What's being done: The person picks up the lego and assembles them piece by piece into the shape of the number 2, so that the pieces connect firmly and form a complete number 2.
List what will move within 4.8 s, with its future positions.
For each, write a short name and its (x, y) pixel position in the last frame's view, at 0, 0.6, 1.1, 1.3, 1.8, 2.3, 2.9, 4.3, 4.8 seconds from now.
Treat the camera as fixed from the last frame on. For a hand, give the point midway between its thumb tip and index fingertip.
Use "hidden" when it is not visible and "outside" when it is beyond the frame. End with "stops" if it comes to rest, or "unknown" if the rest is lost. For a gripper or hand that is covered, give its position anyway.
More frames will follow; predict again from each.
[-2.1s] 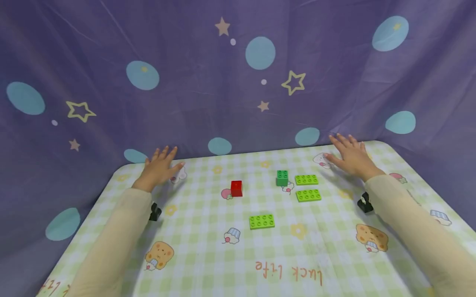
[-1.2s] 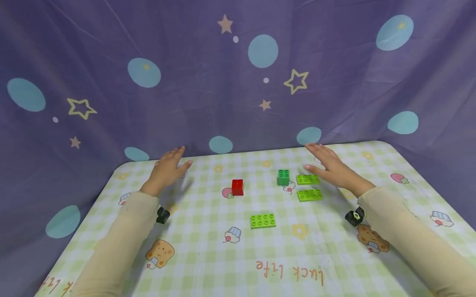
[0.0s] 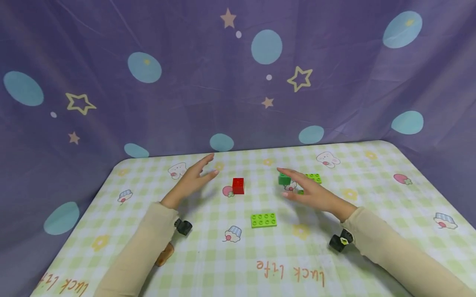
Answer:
red square brick: (238, 186) (238, 186) (238, 186) (238, 186) (238, 186) (238, 186) (238, 186) (254, 208) (256, 213)
left hand: (211, 162) (220, 170) (225, 175) (226, 177) (228, 179) (228, 180) (230, 185) (246, 207) (247, 213)
right hand: (275, 181) (266, 202) (265, 212) (265, 213) (266, 217) stops

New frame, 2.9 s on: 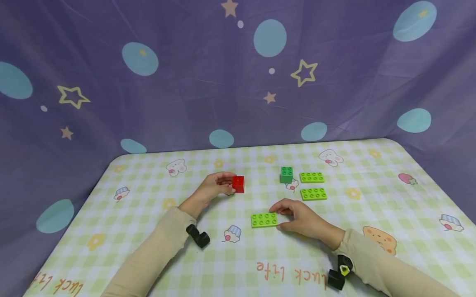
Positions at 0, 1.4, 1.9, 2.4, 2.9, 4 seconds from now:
red square brick: (238, 184) (255, 207) (257, 213) stops
left hand: (230, 183) (246, 207) (247, 212) (248, 213) (252, 211) (255, 213)

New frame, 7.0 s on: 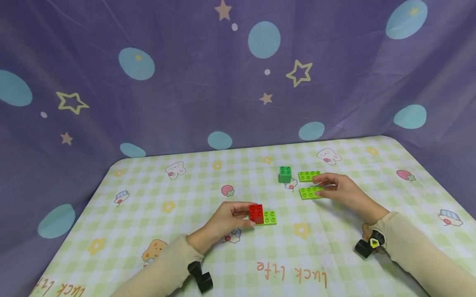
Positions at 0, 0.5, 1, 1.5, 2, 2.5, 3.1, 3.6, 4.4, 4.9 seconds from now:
lime green flat plate: (312, 193) (312, 193) (312, 193) (311, 192) (301, 193) (289, 195) (274, 201) (264, 204) (261, 207) (261, 208)
right hand: (308, 186) (309, 188) (311, 188) (311, 190) (302, 191) (291, 192) (277, 198) (267, 201) (264, 205) (263, 205)

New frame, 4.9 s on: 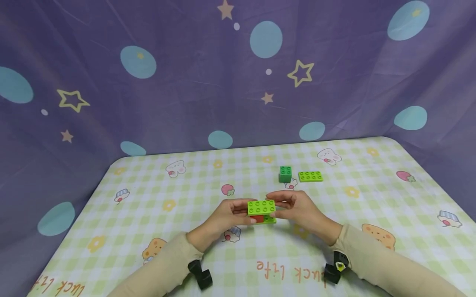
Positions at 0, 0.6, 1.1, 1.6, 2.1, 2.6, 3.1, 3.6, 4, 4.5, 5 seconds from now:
right hand: (263, 205) (264, 205) (264, 204) (264, 205) (264, 206) (263, 206) (264, 206) (265, 206) (276, 196) (285, 169) (280, 171)

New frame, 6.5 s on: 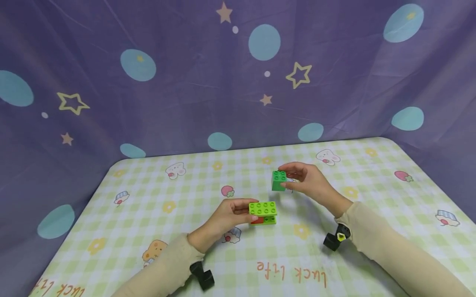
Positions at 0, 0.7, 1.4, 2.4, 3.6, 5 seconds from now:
dark green square brick: (279, 181) (271, 198) (270, 202) stops
right hand: (274, 177) (266, 195) (265, 199) (263, 203) stops

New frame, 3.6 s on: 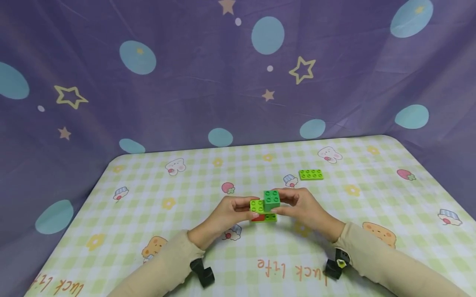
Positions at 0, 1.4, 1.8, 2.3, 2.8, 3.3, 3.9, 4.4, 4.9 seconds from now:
right hand: (263, 202) (263, 203) (264, 203) (267, 203) (293, 182) (308, 165) (311, 166) (309, 172) (310, 173)

